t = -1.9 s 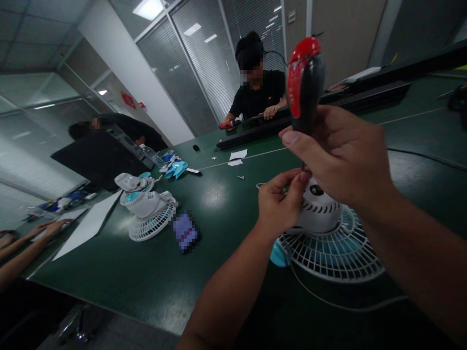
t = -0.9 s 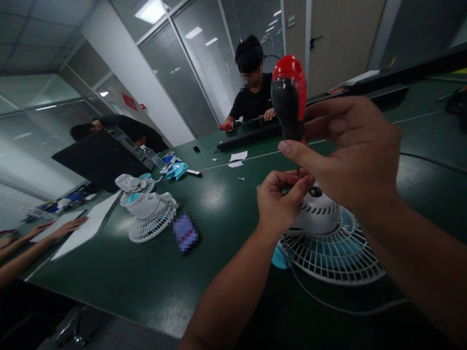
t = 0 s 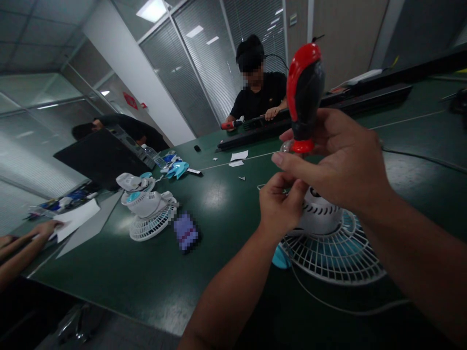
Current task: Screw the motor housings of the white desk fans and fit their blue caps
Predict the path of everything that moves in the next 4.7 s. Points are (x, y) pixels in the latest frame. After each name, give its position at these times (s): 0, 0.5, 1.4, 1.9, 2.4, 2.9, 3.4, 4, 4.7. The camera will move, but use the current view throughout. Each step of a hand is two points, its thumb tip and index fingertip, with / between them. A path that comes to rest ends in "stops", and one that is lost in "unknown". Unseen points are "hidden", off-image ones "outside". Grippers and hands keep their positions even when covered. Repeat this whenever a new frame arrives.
red and black screwdriver: (304, 103) (302, 102) (326, 95) (294, 103) (292, 102) (315, 96) (296, 103) (309, 97) (307, 98)
left hand: (312, 176)/(303, 183) (314, 176)/(301, 185) (314, 179)/(311, 183) (314, 177)/(301, 184) (310, 173)/(311, 177) (312, 177)/(314, 177) (316, 178)/(300, 187) (307, 176)/(312, 175) (312, 177)/(304, 182)
right hand: (274, 160)/(288, 124) (282, 149)/(288, 119) (279, 148)/(292, 128) (286, 141)/(316, 115) (287, 143)/(299, 113) (298, 126)/(296, 114) (287, 144)/(299, 110) (299, 130)/(288, 116) (286, 139)/(303, 104)

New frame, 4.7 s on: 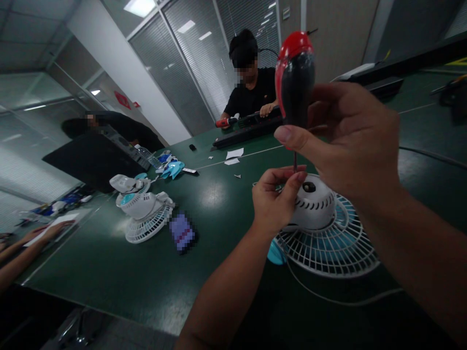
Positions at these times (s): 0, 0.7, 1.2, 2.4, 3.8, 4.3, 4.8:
red and black screwdriver: (295, 91) (290, 93) hidden (304, 87) (310, 85) (299, 89) (287, 93)
left hand: (305, 172)/(296, 177) (299, 171)/(306, 171) (314, 172)/(298, 182) (307, 173)/(299, 177) (309, 173)/(299, 177) (298, 170)/(308, 168) (303, 171)/(299, 174)
right hand: (276, 134)/(292, 97) (288, 128)/(276, 106) unknown

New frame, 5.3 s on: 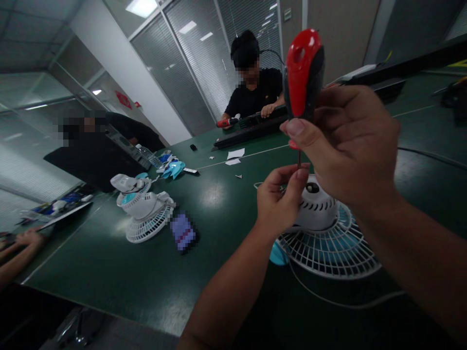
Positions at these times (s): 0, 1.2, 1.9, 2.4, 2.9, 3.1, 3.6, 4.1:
red and black screwdriver: (303, 87) (302, 92) (310, 90) (286, 97) (297, 92) (296, 93) (287, 97) (289, 96)
left hand: (305, 171)/(305, 170) (301, 170)/(310, 169) (311, 174)/(299, 180) (297, 168)/(306, 167) (303, 172)/(303, 171) (308, 173)/(301, 176) (298, 170)/(307, 168) (306, 170)/(304, 172)
right hand: (286, 130)/(304, 103) (303, 118)/(289, 99) (272, 144)/(308, 97) (292, 127)/(281, 106) (281, 134)/(286, 108) (274, 144)/(294, 106) (283, 135)/(282, 110) (278, 138)/(279, 114)

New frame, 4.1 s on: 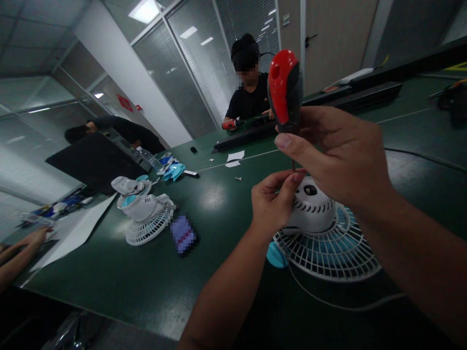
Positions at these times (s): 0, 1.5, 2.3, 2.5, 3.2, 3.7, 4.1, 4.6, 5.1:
red and black screwdriver: (286, 101) (285, 103) (285, 102) (286, 101) (296, 97) (292, 98) (294, 97) (282, 103) (293, 97)
left hand: (304, 173)/(302, 175) (303, 176)/(297, 182) (298, 172)/(305, 171) (299, 174)/(304, 173) (307, 176)/(300, 180) (301, 175)/(304, 176) (307, 176)/(299, 185) (311, 176)/(297, 181) (302, 175)/(305, 177)
right hand: (276, 142)/(276, 119) (268, 157)/(273, 123) (278, 149)/(284, 117) (284, 146)/(275, 122) (274, 148)/(289, 114) (285, 147)/(275, 121) (273, 149)/(280, 123) (274, 150)/(295, 117) (286, 146)/(281, 118)

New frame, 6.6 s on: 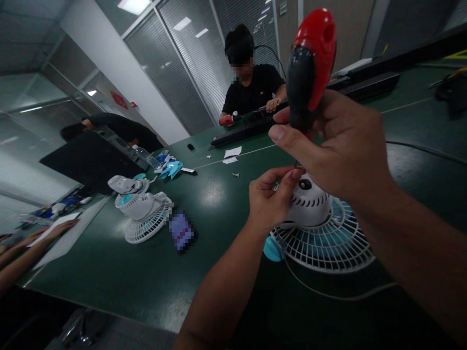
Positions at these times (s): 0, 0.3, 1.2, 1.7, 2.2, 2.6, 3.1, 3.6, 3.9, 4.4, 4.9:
red and black screwdriver: (308, 80) (303, 82) (281, 89) (291, 83) (289, 87) (283, 91) (286, 89) (300, 80) (310, 70) (367, 69) (368, 72)
left hand: (300, 170)/(299, 173) (302, 171)/(296, 174) (293, 168)/(300, 166) (300, 168)/(296, 172) (302, 170)/(289, 175) (286, 169)/(289, 176) (300, 190)/(289, 185) (313, 200)/(287, 184) (315, 200)/(284, 184) (302, 195)/(286, 181) (269, 255)/(269, 243)
right hand: (271, 133)/(276, 110) (266, 137)/(287, 98) (283, 126)/(278, 87) (275, 129)/(276, 105) (264, 136)/(298, 103) (275, 135)/(284, 104) (274, 136)/(289, 103) (273, 127)/(304, 91) (277, 123)/(310, 84) (377, 50)/(396, 13) (378, 48)/(368, 27)

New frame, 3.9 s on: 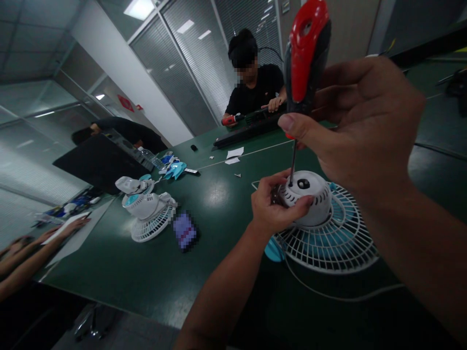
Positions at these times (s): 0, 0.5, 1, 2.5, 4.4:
red and black screwdriver: (304, 74) (361, 71) (362, 75) (391, 182) hidden
round blue cap: (274, 249) (274, 249) (275, 252) (318, 184) (319, 187)
left hand: (315, 200)/(285, 185) (301, 196)/(286, 181) (270, 255)/(271, 243) (310, 180)/(297, 182) (312, 183)/(305, 179)
right hand: (274, 126)/(306, 87) (370, 53)/(388, 17) (370, 52)/(360, 32) (384, 167)/(371, 187) unknown

